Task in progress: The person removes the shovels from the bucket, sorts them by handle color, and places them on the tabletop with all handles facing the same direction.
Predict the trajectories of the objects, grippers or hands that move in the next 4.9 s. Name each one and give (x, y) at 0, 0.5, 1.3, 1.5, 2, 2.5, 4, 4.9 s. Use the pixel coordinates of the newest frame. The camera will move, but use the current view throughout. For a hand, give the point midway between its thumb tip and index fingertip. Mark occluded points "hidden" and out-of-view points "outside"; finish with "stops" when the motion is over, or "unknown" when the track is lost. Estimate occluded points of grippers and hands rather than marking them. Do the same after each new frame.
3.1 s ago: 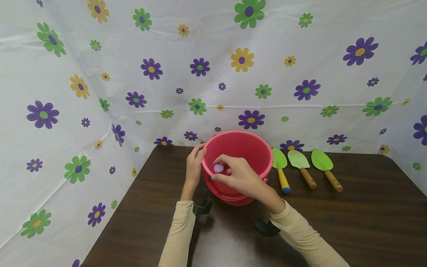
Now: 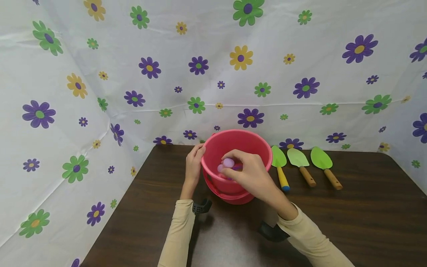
purple shovel with pink handle: (229, 166) (233, 168) (239, 173) (240, 174) (244, 174) (246, 172) (275, 166) (302, 155)
right hand: (222, 168) (229, 168) (239, 165) (241, 166) (250, 166) (256, 162) (305, 155) (336, 150)

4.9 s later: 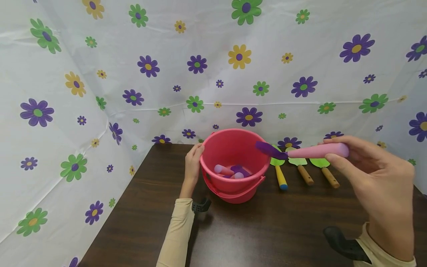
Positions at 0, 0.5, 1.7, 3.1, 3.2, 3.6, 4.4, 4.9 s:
purple shovel with pink handle: (300, 153) (312, 152) (303, 160) (305, 172) (305, 174) (307, 177) (304, 191) (299, 196)
right hand: (333, 148) (337, 145) (315, 152) (313, 164) (315, 166) (315, 172) (315, 196) (310, 207)

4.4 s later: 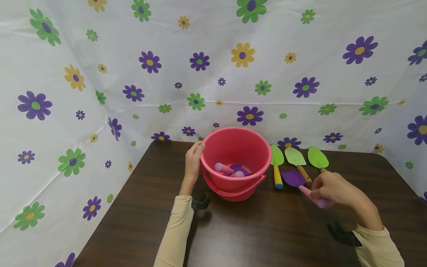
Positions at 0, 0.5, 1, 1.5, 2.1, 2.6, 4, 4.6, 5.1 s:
purple shovel with pink handle: (305, 191) (300, 196) (298, 197) (295, 194) (293, 193) (288, 174) stops
right hand: (315, 196) (309, 207) (305, 209) (300, 208) (299, 205) (297, 187) (278, 155) (251, 147) (231, 145)

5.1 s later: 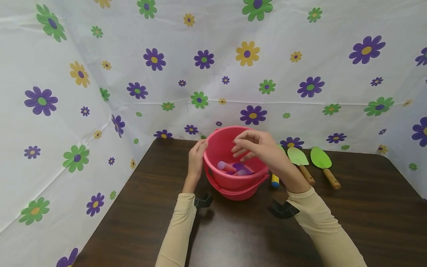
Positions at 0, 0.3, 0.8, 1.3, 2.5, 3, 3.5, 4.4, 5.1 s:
purple shovel with pink handle: (232, 169) (232, 169) (232, 169) (232, 169) (232, 166) (239, 158) (245, 157) stops
right hand: (235, 144) (228, 147) (223, 155) (221, 160) (221, 167) (232, 157) (244, 152) (245, 157) (244, 159)

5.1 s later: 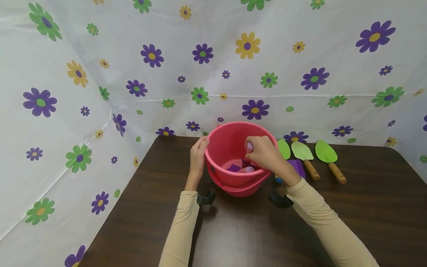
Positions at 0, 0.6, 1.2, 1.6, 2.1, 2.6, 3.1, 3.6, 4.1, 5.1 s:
purple shovel with pink handle: (248, 156) (246, 154) (247, 151) (254, 147) (273, 140) (301, 137) (323, 141) (331, 152) (335, 161) (341, 178)
right hand: (246, 156) (246, 153) (251, 150) (260, 145) (284, 138) (316, 137) (337, 142) (344, 153) (347, 163) (350, 182)

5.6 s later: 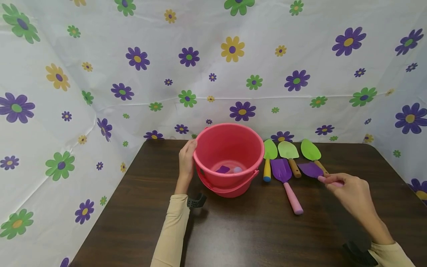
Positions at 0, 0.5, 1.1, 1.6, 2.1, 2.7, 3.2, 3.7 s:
purple shovel with pink handle: (322, 179) (319, 187) (317, 188) (317, 188) (315, 189) (315, 189) (315, 189) hidden
right hand: (329, 184) (326, 190) (324, 193) (325, 188) (322, 176) (303, 161) (284, 152) (256, 147)

